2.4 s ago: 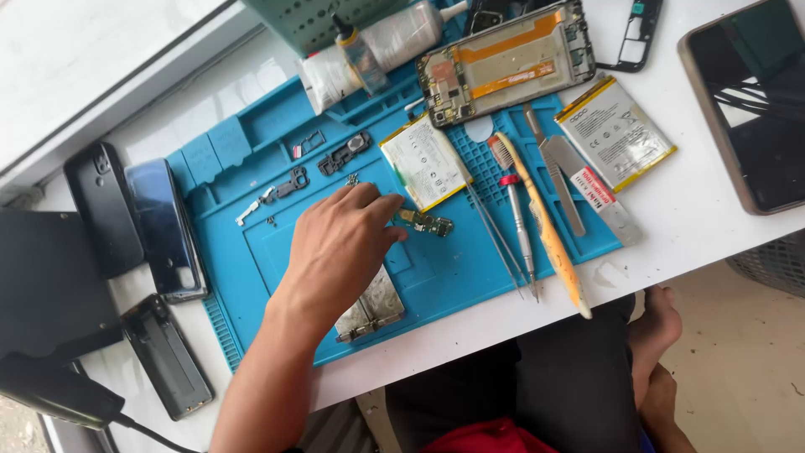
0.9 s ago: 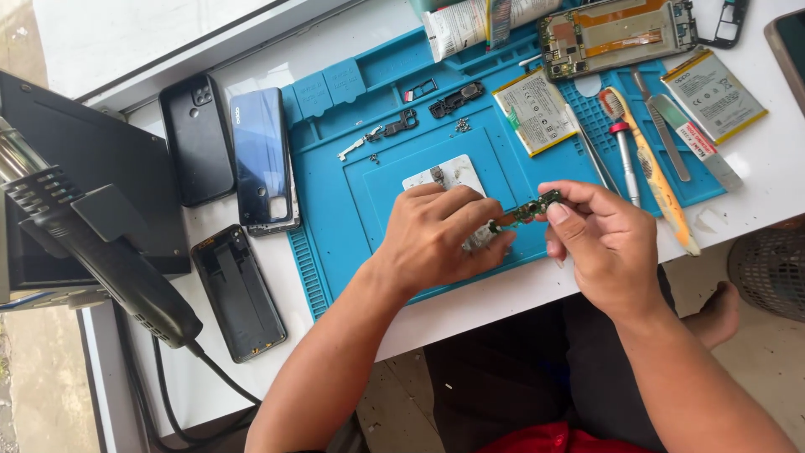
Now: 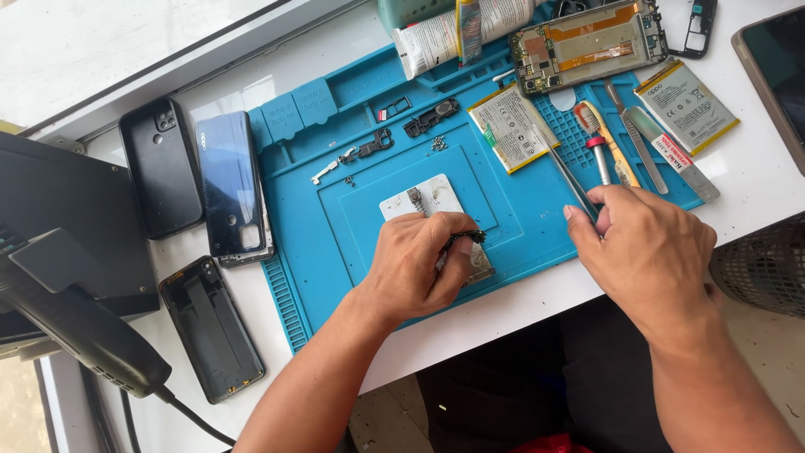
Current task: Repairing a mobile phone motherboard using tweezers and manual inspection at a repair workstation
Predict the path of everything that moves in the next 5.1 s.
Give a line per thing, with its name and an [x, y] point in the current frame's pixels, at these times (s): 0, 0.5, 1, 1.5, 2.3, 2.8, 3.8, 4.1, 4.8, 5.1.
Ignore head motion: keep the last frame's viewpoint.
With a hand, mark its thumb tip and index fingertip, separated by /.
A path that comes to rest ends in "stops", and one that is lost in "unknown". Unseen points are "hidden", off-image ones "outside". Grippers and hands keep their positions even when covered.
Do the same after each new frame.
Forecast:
small green circuit board: [460, 242] [469, 238] [440, 218] [431, 194] [395, 192] [390, 193] [399, 200] [401, 197] [405, 192] [407, 192]
long steel tweezers: [569, 179] [554, 150] [471, 18] [453, 34] [445, 90] [451, 88] [505, 107] [517, 143] stops
left hand: [464, 241]/[474, 231] [465, 238]/[477, 232] [448, 221]/[467, 197] [432, 196]/[438, 165] [399, 189]/[405, 164] [396, 189]/[402, 170] [406, 194]/[417, 183] [398, 195]/[416, 181] [398, 193]/[421, 174] [403, 193]/[423, 173]
right hand: [574, 215]/[594, 206] [574, 204]/[569, 205] [494, 61]/[445, 41] [480, 91]/[433, 50] [431, 145]/[426, 79] [423, 157]/[421, 94] [437, 156]/[453, 132] [453, 162]/[479, 142] stops

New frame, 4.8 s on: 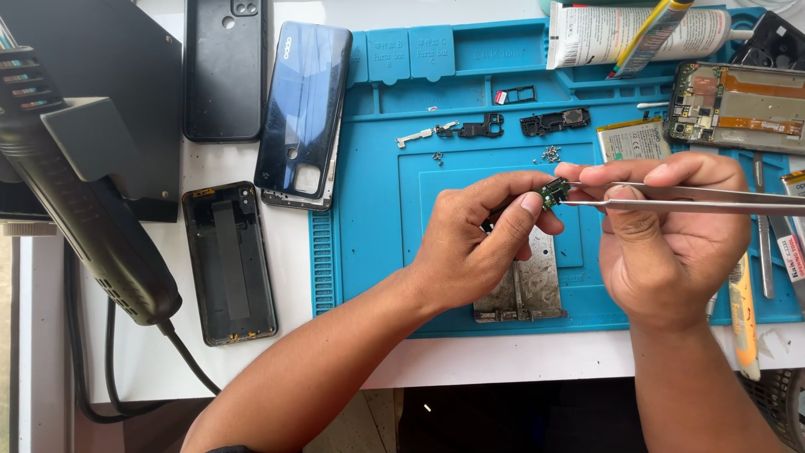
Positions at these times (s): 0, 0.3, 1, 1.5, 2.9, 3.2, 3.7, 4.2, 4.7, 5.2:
long steel tweezers: [689, 200] [695, 200] [700, 200] [700, 199] [702, 184] [705, 181] [703, 190] [700, 194] [705, 173] [705, 166]
left hand: [531, 200]/[558, 186] [537, 203]/[561, 186] [541, 210]/[563, 184] [542, 211]/[562, 183] [539, 206]/[566, 187] [539, 206]/[570, 185] [540, 206]/[567, 183] [543, 211]/[566, 174] stops
right hand: [619, 191]/[660, 178] [621, 190]/[661, 178] [626, 189]/[668, 177] [618, 191]/[664, 177] [621, 190]/[655, 174] [624, 188]/[653, 167] [618, 186]/[660, 173] [611, 186]/[651, 174] [615, 180]/[643, 163] [614, 180]/[640, 161]

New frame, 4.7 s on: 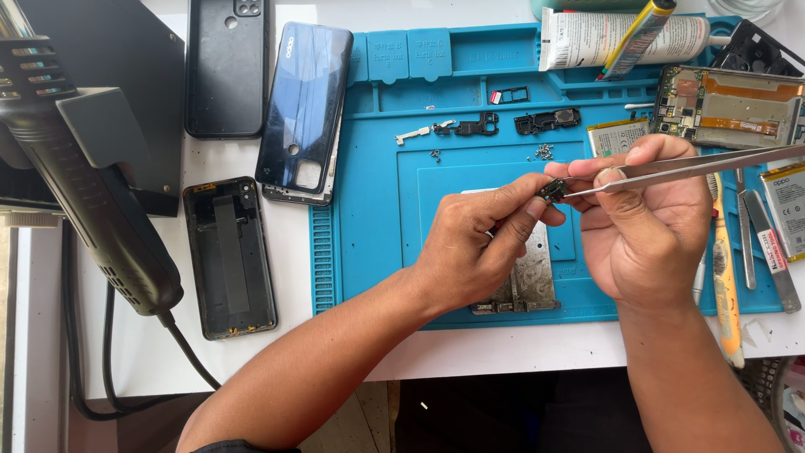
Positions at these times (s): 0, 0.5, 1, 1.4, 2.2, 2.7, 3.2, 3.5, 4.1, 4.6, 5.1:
small green circuit board: [536, 199] [538, 200] [539, 195] [537, 193] [540, 191] [541, 185] [543, 185] [551, 186] [531, 193] [522, 198] [506, 187]
long steel tweezers: [689, 169] [689, 162] [694, 171] [689, 178] [695, 176] [690, 183] [694, 179] [703, 179] [706, 166] [706, 167] [691, 177]
left hand: [539, 207]/[563, 169] [541, 206]/[564, 172] [542, 203]/[565, 174] [537, 203]/[558, 171] [539, 202]/[562, 168] [537, 201]/[555, 170] [541, 204]/[556, 169] [544, 207]/[568, 178] [547, 203]/[560, 196] [548, 204]/[556, 180] [542, 191]/[535, 178]
right hand: [606, 175]/[632, 160] [604, 176]/[629, 158] [612, 175]/[640, 159] [607, 176]/[640, 163] [612, 175]/[647, 162] [602, 174]/[641, 164] [596, 178]/[625, 164] [599, 180]/[625, 164] [609, 176]/[628, 158] [604, 179]/[623, 166] [600, 189]/[615, 172]

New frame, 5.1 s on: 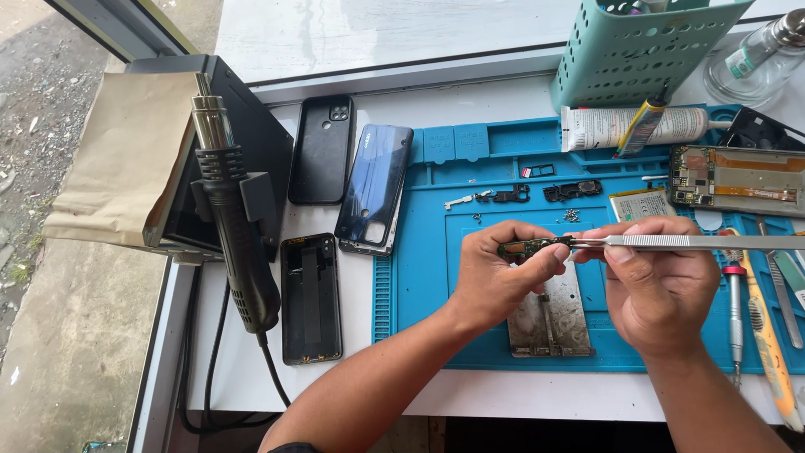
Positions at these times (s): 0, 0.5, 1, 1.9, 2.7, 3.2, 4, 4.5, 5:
long steel tweezers: [692, 242] [697, 250] [677, 244] [674, 247] [673, 245] [673, 243] stops
right hand: [615, 250]/[627, 237] [614, 248]/[634, 233] [613, 241]/[635, 229] [610, 243]/[637, 231] [605, 238]/[621, 229] [603, 238]/[619, 229] [609, 241]/[624, 230] stops

